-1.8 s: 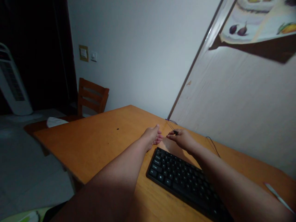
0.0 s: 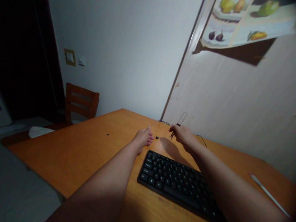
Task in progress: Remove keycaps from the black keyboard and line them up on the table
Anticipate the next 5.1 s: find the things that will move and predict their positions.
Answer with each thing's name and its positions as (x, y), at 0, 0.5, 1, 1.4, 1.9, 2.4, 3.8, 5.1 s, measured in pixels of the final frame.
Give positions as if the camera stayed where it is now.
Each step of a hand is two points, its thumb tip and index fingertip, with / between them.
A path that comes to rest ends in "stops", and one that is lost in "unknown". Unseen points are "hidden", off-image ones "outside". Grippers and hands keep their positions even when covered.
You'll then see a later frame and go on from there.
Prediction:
wire keycap puller with black handle: (178, 125) (171, 136) (168, 141) (166, 143) (166, 144) (165, 145) (167, 145) (171, 143)
left hand: (150, 127)/(152, 135) (152, 127)/(153, 136) (156, 130)/(157, 138) (158, 130)/(158, 139) (159, 131)/(158, 140) (160, 132)/(159, 141) (162, 133)/(161, 143) (163, 139)/(162, 146)
right hand: (172, 126)/(170, 133) (164, 137)/(163, 139) (160, 144)/(163, 147) (158, 146)/(161, 149) (157, 145)/(160, 150) (156, 147)/(159, 151) (158, 148)/(160, 150) (162, 147)/(165, 151)

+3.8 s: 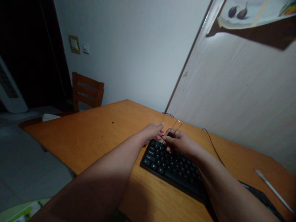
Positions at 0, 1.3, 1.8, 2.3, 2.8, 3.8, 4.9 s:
wire keycap puller with black handle: (171, 134) (174, 132) (176, 128) (169, 139) (176, 131) (178, 125) (170, 126)
small black keycap: hidden hidden hidden (161, 142) (167, 134) (169, 129) (164, 130)
left hand: (166, 123)/(164, 132) (166, 129)/(165, 136) (167, 129)/(166, 136) (166, 127)/(164, 134) (166, 127)/(165, 134) (161, 124)/(161, 128) (159, 125)/(159, 128)
right hand: (161, 137)/(163, 139) (165, 136)/(168, 140) (168, 131)/(167, 136) (163, 145)/(161, 145) (168, 134)/(168, 136) (170, 130)/(170, 131) (164, 131)/(165, 131)

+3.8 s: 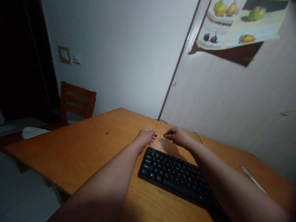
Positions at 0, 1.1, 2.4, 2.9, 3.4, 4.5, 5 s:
wire keycap puller with black handle: (172, 131) (164, 133) (203, 130) (220, 143) hidden (268, 168) hidden
black keyboard cable: (199, 138) (199, 138) (199, 138) (199, 138) hidden (282, 168) hidden
left hand: (156, 131)/(156, 136) (154, 132)/(155, 136) (157, 134)/(155, 137) (158, 134)/(155, 138) (159, 135)/(156, 139) stops
right hand: (165, 137)/(165, 138) (160, 138)/(160, 138) (196, 132)/(195, 134) (213, 148)/(215, 149) unknown

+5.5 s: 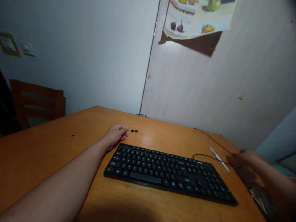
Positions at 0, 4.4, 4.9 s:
wire keycap puller with black handle: hidden (130, 123) (140, 117)
small black keycap: (136, 131) (127, 128) (127, 128)

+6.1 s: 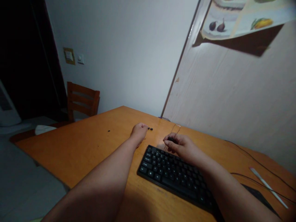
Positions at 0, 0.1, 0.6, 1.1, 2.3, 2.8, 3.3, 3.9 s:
wire keycap puller with black handle: (172, 139) (171, 139) (168, 142) (166, 142) (173, 142) (179, 138) (181, 136) (173, 143)
small black keycap: hidden hidden hidden hidden (162, 151) (165, 145) (164, 144) (165, 141)
left hand: (147, 128)/(147, 130) (147, 128)/(148, 130) (147, 128)/(148, 130) (149, 128)/(149, 130) (156, 132)/(156, 135) (164, 140)/(164, 142) (165, 144)/(165, 139) (165, 143)/(165, 136)
right hand: (166, 142)/(165, 143) (165, 143)/(164, 144) (164, 145)/(162, 148) (162, 145)/(161, 149) (166, 142)/(167, 147) (170, 137)/(170, 142) (172, 134)/(170, 134) (167, 144)/(166, 141)

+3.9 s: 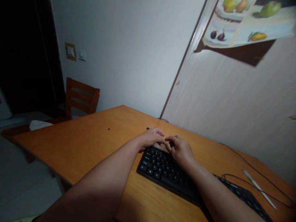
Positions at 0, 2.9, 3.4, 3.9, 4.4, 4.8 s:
wire keycap puller with black handle: (172, 143) (183, 133) (177, 141) (173, 143) stops
small black keycap: (165, 141) (154, 130) stops
right hand: (166, 144)/(165, 141) (172, 134)/(176, 139) (166, 141)/(171, 147) (165, 143)/(168, 149) stops

